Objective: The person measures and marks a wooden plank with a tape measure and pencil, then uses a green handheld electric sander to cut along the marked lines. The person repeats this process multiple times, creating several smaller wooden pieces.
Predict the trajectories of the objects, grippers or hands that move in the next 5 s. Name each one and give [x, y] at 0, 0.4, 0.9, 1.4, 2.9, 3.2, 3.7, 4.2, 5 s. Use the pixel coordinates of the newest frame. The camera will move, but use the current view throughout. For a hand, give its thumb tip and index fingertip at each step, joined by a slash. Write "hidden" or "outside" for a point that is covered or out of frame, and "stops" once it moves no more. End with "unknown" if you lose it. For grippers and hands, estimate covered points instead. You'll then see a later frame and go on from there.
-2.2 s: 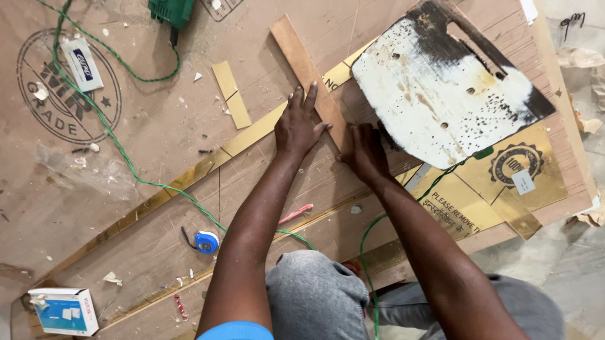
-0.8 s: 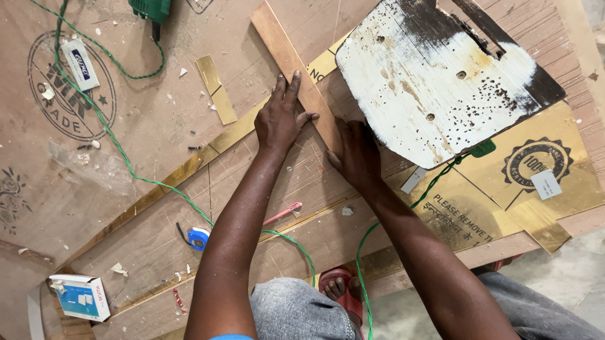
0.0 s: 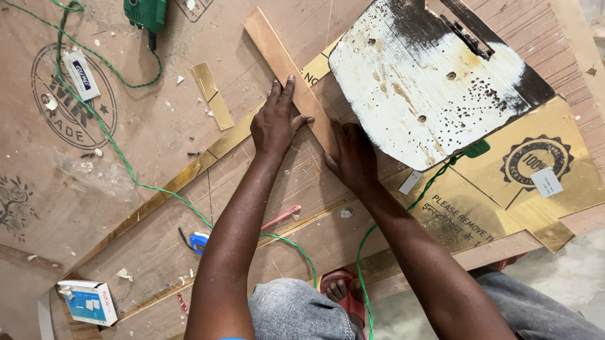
wooden guide slat: [296, 87] [297, 89] [300, 96] [296, 100] [299, 100] [302, 98] [301, 97] [297, 95] [302, 100]
green electric saw with base plate: [435, 83] [435, 83] [435, 83] [430, 88] [342, 128] [339, 129] [341, 126] [346, 115] [340, 105]
left hand: [313, 123]/[290, 76] [314, 124]/[291, 76] [315, 130]/[289, 76] [311, 130]/[289, 77] [320, 138]/[292, 83] stops
right hand: [326, 156]/[334, 121] [326, 159]/[334, 123] [481, 191]/[474, 195] [483, 132]/[470, 123] [374, 172]/[383, 141] [376, 173]/[372, 153] [381, 171]/[378, 158] [382, 164]/[382, 154] [372, 154]/[372, 146]

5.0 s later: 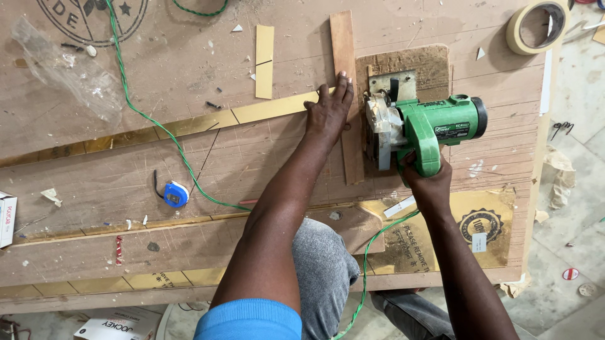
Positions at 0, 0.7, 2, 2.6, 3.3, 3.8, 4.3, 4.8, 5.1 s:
wooden guide slat: [348, 97] [348, 96] [350, 92] [348, 100] [347, 93] [364, 102] [370, 136] [377, 118] [386, 127]
green electric saw with base plate: [418, 118] [417, 106] [534, 147] [533, 165] [487, 162] hidden hidden hidden hidden
long gold laminate strip: [170, 129] [170, 129] [170, 129] [170, 129] [170, 129] [170, 129] [169, 144] [156, 129] [179, 157]
left hand: [346, 133]/[350, 80] [345, 129]/[351, 80] [346, 129]/[349, 76] [343, 128]/[358, 79] [348, 118]/[340, 68] [320, 99]/[311, 65] [169, 141]/[148, 160] [114, 113]/[91, 112] [154, 154]/[137, 161]
right hand: [404, 165]/[408, 160] [403, 152]/[408, 145] [550, 197]/[555, 188] [524, 214]/[516, 212] [498, 191]/[489, 184] unknown

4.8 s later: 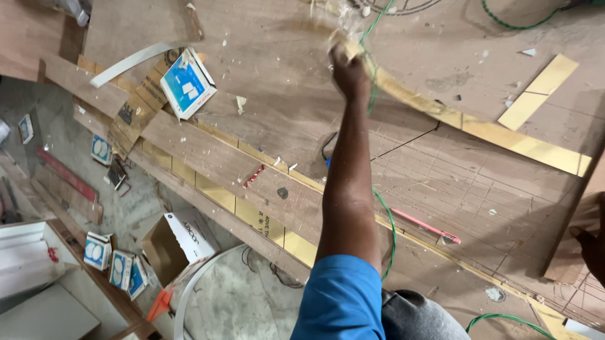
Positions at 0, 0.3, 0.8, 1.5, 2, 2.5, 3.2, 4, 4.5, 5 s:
wooden guide slat: [586, 215] [584, 230] [570, 243] [572, 236] outside outside outside outside outside outside
long gold laminate strip: [392, 87] [375, 121] [364, 111] [374, 78] [365, 91] [386, 87] stops
left hand: [356, 53]/[341, 41] [347, 104]/[327, 100] [346, 105]/[346, 103] [357, 73]/[357, 72] [362, 93]/[340, 89] outside outside outside outside outside
right hand: [569, 225]/[584, 210] [571, 230]/[574, 231] [559, 227]/[568, 218] [562, 235]/[581, 214] [586, 241]/outside [564, 232]/outside [579, 225]/outside [576, 224]/outside [577, 226]/outside [574, 224]/outside

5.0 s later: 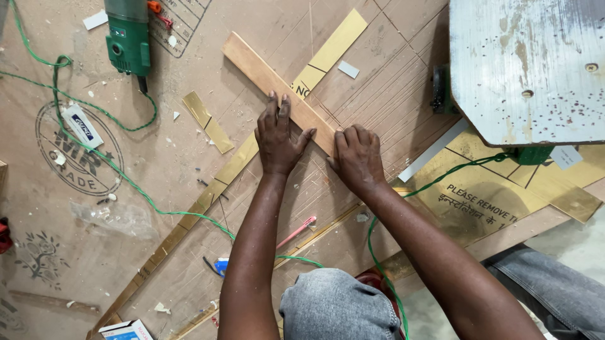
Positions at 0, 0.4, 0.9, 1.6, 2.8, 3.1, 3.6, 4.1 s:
wooden guide slat: [284, 97] [286, 98] [299, 103] [297, 112] [306, 112] [307, 109] stops
green electric saw with base plate: [526, 77] [526, 77] [526, 77] [537, 89] [367, 115] [354, 116] [363, 121] [366, 120]
left hand: [315, 129]/[284, 96] [321, 137]/[283, 93] [325, 136]/[283, 88] [322, 149]/[278, 89] [320, 145]/[284, 89] [312, 136]/[288, 89] [303, 121]/[286, 80] [304, 122]/[284, 80]
right hand: [328, 160]/[340, 132] [331, 160]/[340, 132] [534, 187]/[512, 202] [518, 149]/[502, 145] [406, 153]/[410, 135] [390, 155]/[392, 135] [392, 172]/[396, 152] [401, 167]/[398, 159]

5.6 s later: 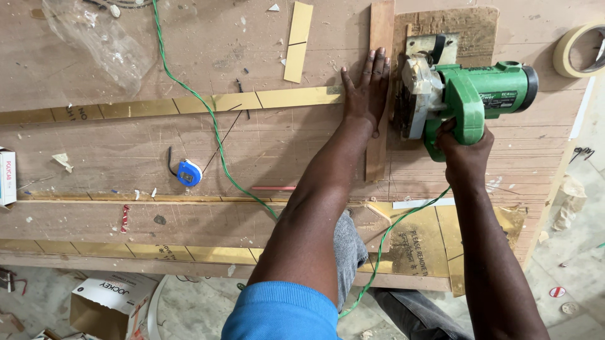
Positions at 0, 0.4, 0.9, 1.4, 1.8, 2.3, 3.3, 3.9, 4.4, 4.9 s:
green electric saw with base plate: [456, 90] [460, 73] [571, 133] [573, 184] [571, 165] [577, 165] [574, 181] stops
short gold laminate piece: hidden hidden [449, 73] [449, 73] [449, 73] [468, 66] [452, 123] [397, 234] [335, 220] [398, 223]
left hand: [378, 136]/[386, 59] [377, 136]/[385, 59] [375, 132]/[390, 50] [377, 128]/[387, 45] [375, 126]/[388, 42] [420, 84]/[430, 47] [388, 127]/[394, 108] [339, 209]/[352, 199] [334, 230]/[342, 228] [296, 227]/[301, 204]
right hand: [441, 135]/[445, 126] [443, 117]/[450, 102] [597, 179]/[597, 170] [537, 224]/[526, 220] [514, 193]/[509, 186] [512, 198]/[510, 193] [478, 219]/[468, 218] [414, 238]/[409, 225] [346, 224]/[347, 220] [449, 231]/[449, 232]

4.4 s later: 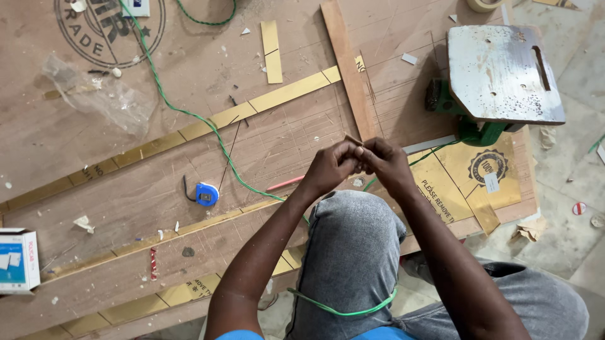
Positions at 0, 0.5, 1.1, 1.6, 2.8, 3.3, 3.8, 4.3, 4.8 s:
wooden guide slat: [350, 74] [350, 74] [350, 74] [350, 74] [350, 74] [350, 74] [344, 48] [363, 52] [360, 55]
short gold laminate piece: [354, 142] [401, 121] [414, 101] [414, 76] [200, 117] hidden hidden hidden hidden
pink pencil: [285, 183] [285, 183] [285, 183] [285, 183] [285, 183] [265, 139] [184, 130] [162, 201] [246, 143]
blue tape measure: [206, 195] [206, 195] [206, 195] [206, 195] [206, 195] [206, 195] [199, 190] [191, 186] [283, 141]
left hand: [355, 160]/[361, 156] [318, 205]/[316, 180] [318, 207]/[313, 190] [321, 202]/[316, 193] [292, 169]/[279, 151] [284, 127]/[285, 124] [207, 122]/[210, 119] [200, 195]/[177, 177] [286, 154]/[271, 129]
right hand: [362, 151]/[362, 152] [438, 112]/[438, 115] [441, 85]/[441, 87] [450, 43]/[448, 40] [226, 85]/[231, 90] [304, 115]/[309, 115] [346, 107]/[364, 84] [361, 95]/[377, 77] [277, 143]/[279, 124]

